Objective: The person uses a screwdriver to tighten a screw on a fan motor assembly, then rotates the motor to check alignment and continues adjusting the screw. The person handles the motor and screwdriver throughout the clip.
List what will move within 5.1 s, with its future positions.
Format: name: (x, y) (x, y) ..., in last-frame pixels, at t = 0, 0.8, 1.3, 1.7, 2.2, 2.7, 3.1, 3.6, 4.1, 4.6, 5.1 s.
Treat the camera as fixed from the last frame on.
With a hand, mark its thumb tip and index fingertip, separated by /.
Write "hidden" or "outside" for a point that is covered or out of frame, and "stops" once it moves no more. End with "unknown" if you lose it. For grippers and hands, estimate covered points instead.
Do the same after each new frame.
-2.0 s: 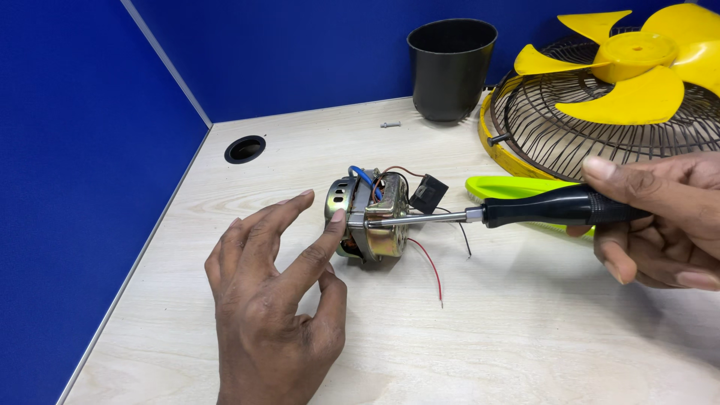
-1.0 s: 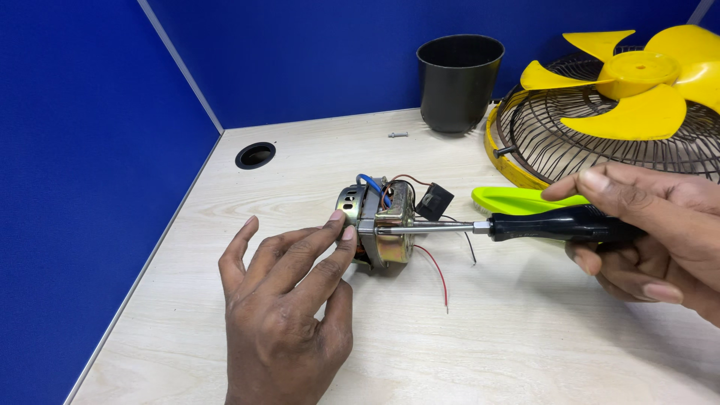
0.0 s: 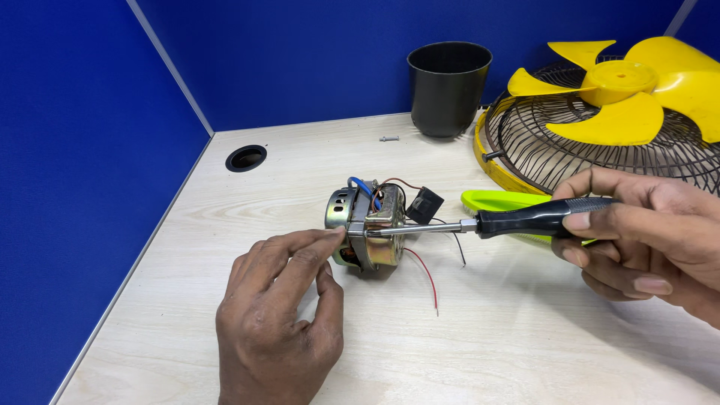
black-handled screwdriver: (506, 223) (505, 223) (500, 213) (501, 213) (503, 210) (503, 202) (508, 199) (512, 196) (517, 199) (511, 196) (510, 191)
left hand: (323, 275)/(335, 241) (328, 281)/(345, 235) (345, 262)/(347, 238) (342, 253)/(345, 241) (348, 255)/(343, 242) stops
right hand: (571, 215)/(562, 218) (581, 178)/(561, 221) (575, 179)/(569, 226) (593, 173)/(575, 227) (599, 162)/(591, 229) (611, 159)/(561, 173) (605, 175)/(569, 171) (601, 169)/(569, 163) (613, 166)/(575, 185) (615, 157)/(556, 170) (599, 167)/(579, 152)

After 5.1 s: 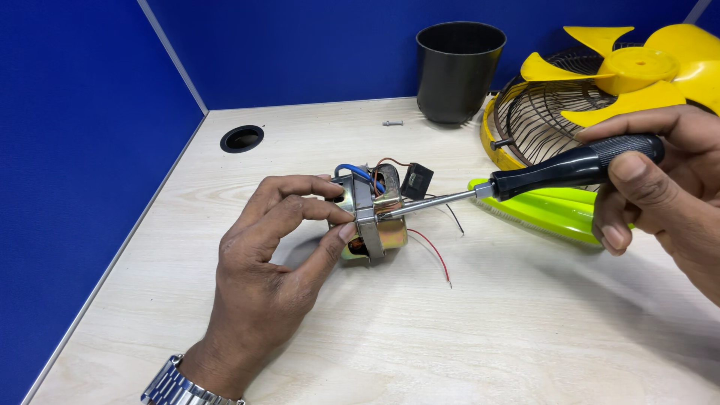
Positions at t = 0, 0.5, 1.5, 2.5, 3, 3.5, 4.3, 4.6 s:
black-handled screwdriver: (520, 181) (519, 180) (526, 185) (515, 176) (517, 184) (520, 188) (504, 184) (527, 188)
right hand: (618, 157)/(596, 142) (629, 130)/(587, 169) (632, 143)/(586, 157) (628, 136)/(568, 158) (617, 157)/(576, 158) (619, 157)/(585, 192) (592, 154)/(571, 204) (623, 143)/(596, 171)

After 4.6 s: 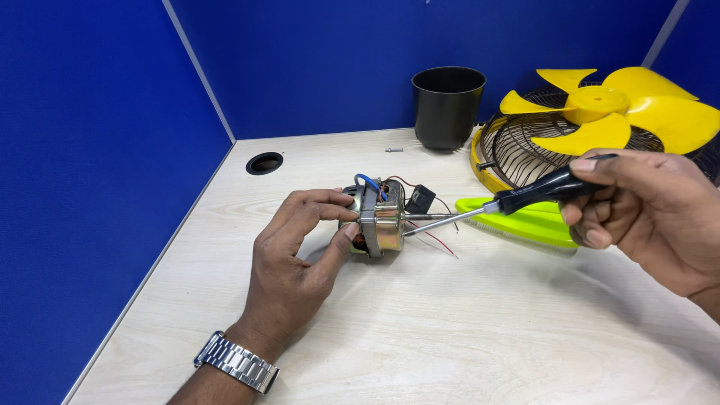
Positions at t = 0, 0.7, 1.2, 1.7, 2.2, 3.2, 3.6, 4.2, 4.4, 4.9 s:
metal fan motor with wires: (372, 219) (387, 217) (395, 228) (415, 207) (416, 208) (396, 214) (389, 212) (396, 232) (399, 249) (411, 251)
black-handled screwdriver: (513, 200) (583, 234) (549, 290) (519, 289) (527, 288) (489, 303) (480, 296) (485, 289) (500, 278) (531, 279)
left hand: (354, 235)/(353, 221) (328, 186)/(348, 210) (393, 231)/(371, 217) (422, 257)/(393, 173) (430, 257)/(390, 174) (339, 189)/(379, 174) (337, 194)/(369, 163) (374, 206)/(392, 198) (387, 244)/(390, 225) (359, 302)/(370, 321)
right hand: (588, 161)/(569, 185) (593, 137)/(542, 180) (482, 248)/(469, 253) (472, 239)/(461, 250) (474, 240)/(470, 242) (449, 332)/(443, 303) (425, 314)/(414, 224) (439, 301)/(440, 251) (458, 294)/(459, 257) (484, 279)/(483, 234)

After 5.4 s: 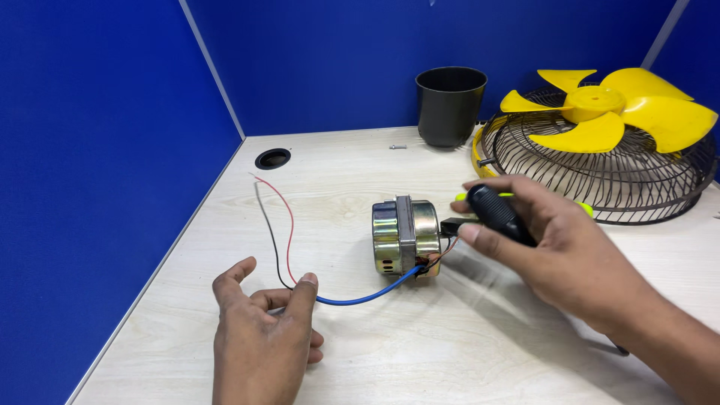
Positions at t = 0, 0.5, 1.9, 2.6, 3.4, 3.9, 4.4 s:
black-handled screwdriver: (523, 240) (512, 279) (496, 326) stops
small silver bolt: (398, 147) (398, 147) (395, 146) (412, 183) (410, 208) (408, 225) (407, 229)
left hand: (312, 276)/(241, 275) (338, 272)/(327, 153) (358, 196)/(366, 181) (377, 205)/(362, 173) (428, 242)/(417, 213) (414, 245)/(397, 213) (413, 246)/(393, 207)
right hand: (458, 228)/(461, 194) (478, 308)/(460, 249) (409, 151)/(404, 148) (427, 197)/(416, 189) (446, 251)/(433, 235) (442, 250)/(436, 226) (446, 249)/(438, 229)

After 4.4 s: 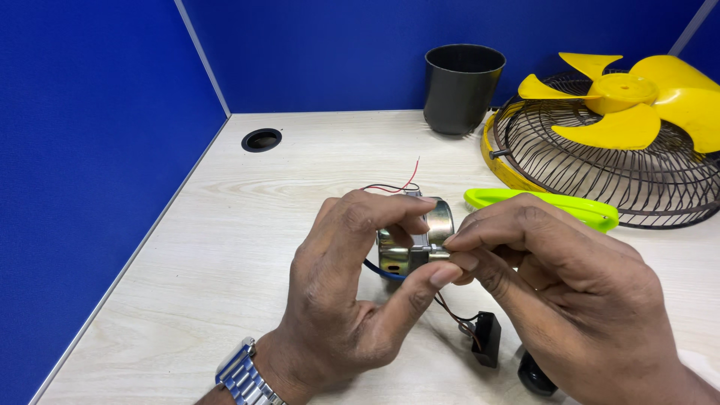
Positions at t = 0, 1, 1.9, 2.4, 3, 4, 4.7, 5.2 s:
small silver bolt: (436, 251) (447, 253) (447, 257) (457, 262) (470, 279) (477, 286) (481, 295) (475, 311)
left hand: (443, 274)/(418, 222) (441, 256)/(424, 251) (437, 271)/(425, 228) (430, 265)/(427, 247) (433, 259)/(418, 253) (443, 266)/(431, 249) (439, 280)/(429, 248) (427, 262)/(423, 278)
right hand: (475, 270)/(466, 245) (469, 275)/(461, 248) (478, 275)/(463, 252) (469, 275)/(463, 251) (456, 275)/(458, 259) (461, 270)/(462, 253) (471, 263)/(474, 248) (460, 281)/(467, 269)

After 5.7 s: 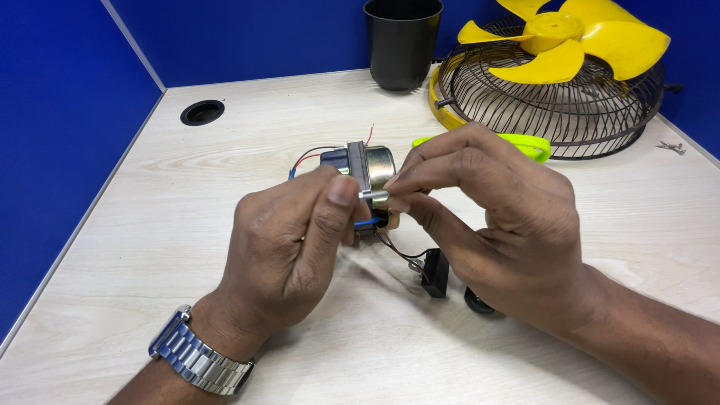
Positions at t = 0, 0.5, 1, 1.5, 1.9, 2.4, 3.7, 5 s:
small silver bolt: (375, 195) (377, 186) (386, 188) (392, 191) (383, 194) (371, 196) (365, 190) (367, 186)
left hand: (350, 183)/(365, 218) (380, 198)/(366, 181) (332, 171)/(326, 177) (325, 201)/(329, 187) (338, 215)/(342, 196) (340, 214)/(338, 196) (336, 210)/(338, 187) (332, 195)/(323, 204)
right hand: (404, 210)/(409, 193) (401, 201)/(399, 184) (408, 199)/(404, 183) (417, 196)/(412, 182) (403, 201)/(405, 185) (391, 214)/(384, 189) (397, 214)/(383, 195) (398, 221)/(377, 191)

